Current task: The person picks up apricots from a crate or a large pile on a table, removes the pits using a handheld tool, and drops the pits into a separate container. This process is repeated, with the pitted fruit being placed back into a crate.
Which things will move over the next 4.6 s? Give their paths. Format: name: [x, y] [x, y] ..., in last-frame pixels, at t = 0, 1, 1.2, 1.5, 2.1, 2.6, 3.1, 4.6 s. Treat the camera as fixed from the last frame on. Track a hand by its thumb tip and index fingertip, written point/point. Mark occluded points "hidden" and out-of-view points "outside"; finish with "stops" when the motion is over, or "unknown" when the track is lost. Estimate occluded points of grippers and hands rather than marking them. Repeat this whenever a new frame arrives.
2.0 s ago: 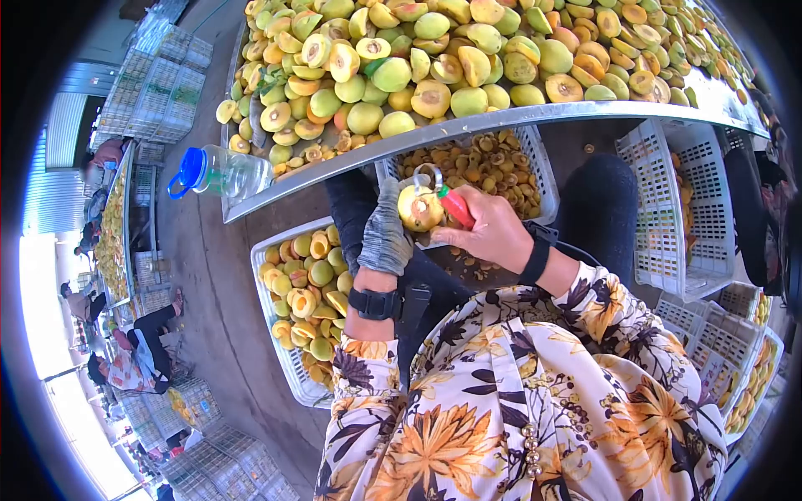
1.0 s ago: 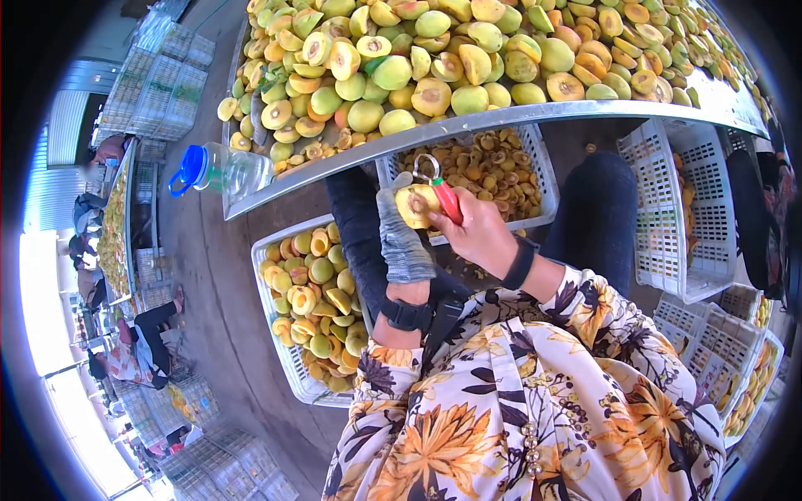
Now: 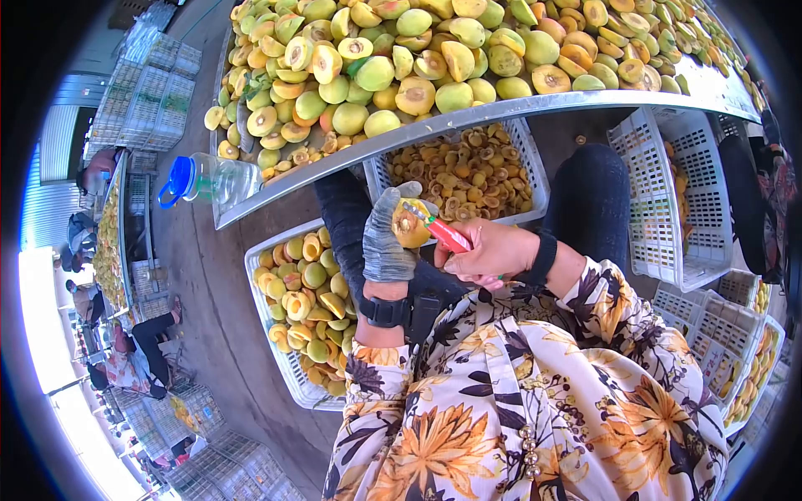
red-handled pitting tool: [442, 232] [455, 230] [449, 236] [445, 237] [438, 245] [435, 254] [429, 246] [421, 254]
yellow apricot half: [411, 222] [440, 207] [434, 214] [424, 221] [422, 225] [413, 241] [404, 227] [403, 226]
left hand: [382, 192]/[407, 187] [418, 189]/[424, 175] [415, 185]/[432, 184] [413, 185]/[435, 189] [406, 192]/[417, 192] [411, 204]/[428, 211] [375, 195]/[410, 197] [369, 192]/[410, 199]
right hand: [448, 276]/[444, 271] [454, 257]/[460, 240] [456, 260]/[459, 248] [454, 262]/[456, 251] [447, 274]/[450, 266] [454, 273]/[450, 269] [437, 285]/[430, 280] [424, 291]/[422, 287]

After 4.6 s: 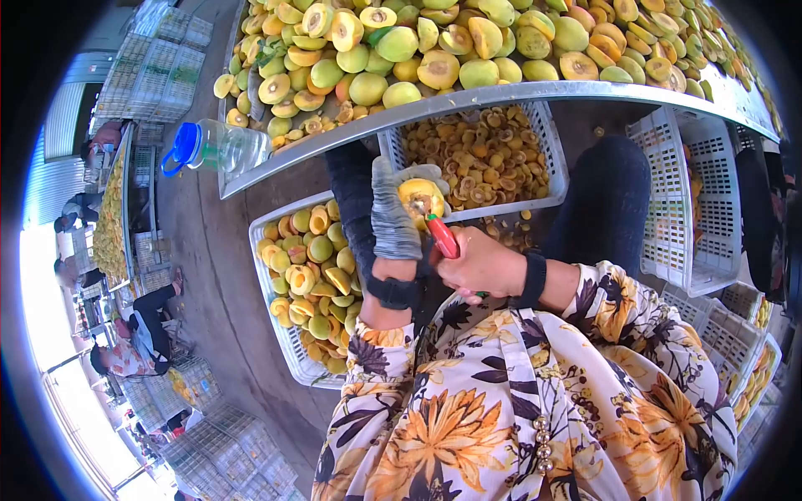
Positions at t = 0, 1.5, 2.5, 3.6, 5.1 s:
red-handled pitting tool: [439, 232] [433, 240] [493, 207] [454, 171] [457, 231]
left hand: [387, 163]/[430, 174] [405, 178]/[430, 188] [337, 272]/[319, 270] [406, 190]/[410, 175] [370, 181]/[432, 178]
right hand: [440, 271]/[437, 267] [436, 280]/[428, 278] [502, 218]/[502, 206] [436, 204]/[435, 178] [452, 252]/[464, 241]

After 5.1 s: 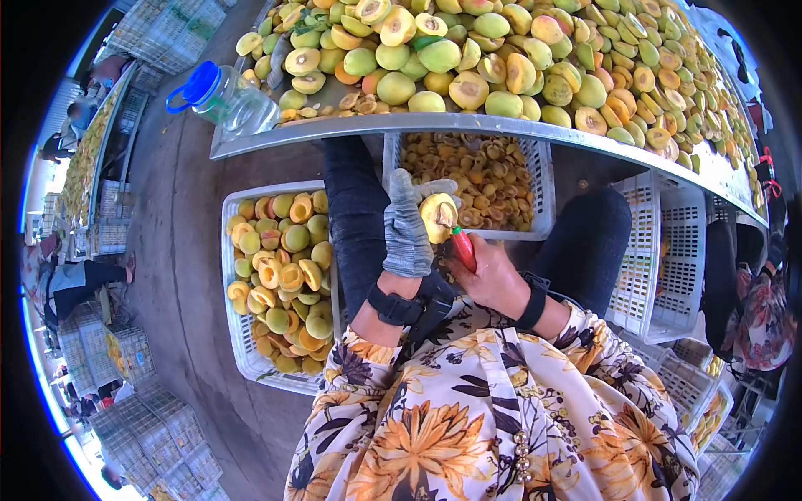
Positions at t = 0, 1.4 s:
red-handled pitting tool: [460, 243] [439, 246]
left hand: [393, 173]/[447, 188] [423, 165]/[444, 184]
right hand: [451, 263]/[464, 254] [434, 286]/[424, 284]

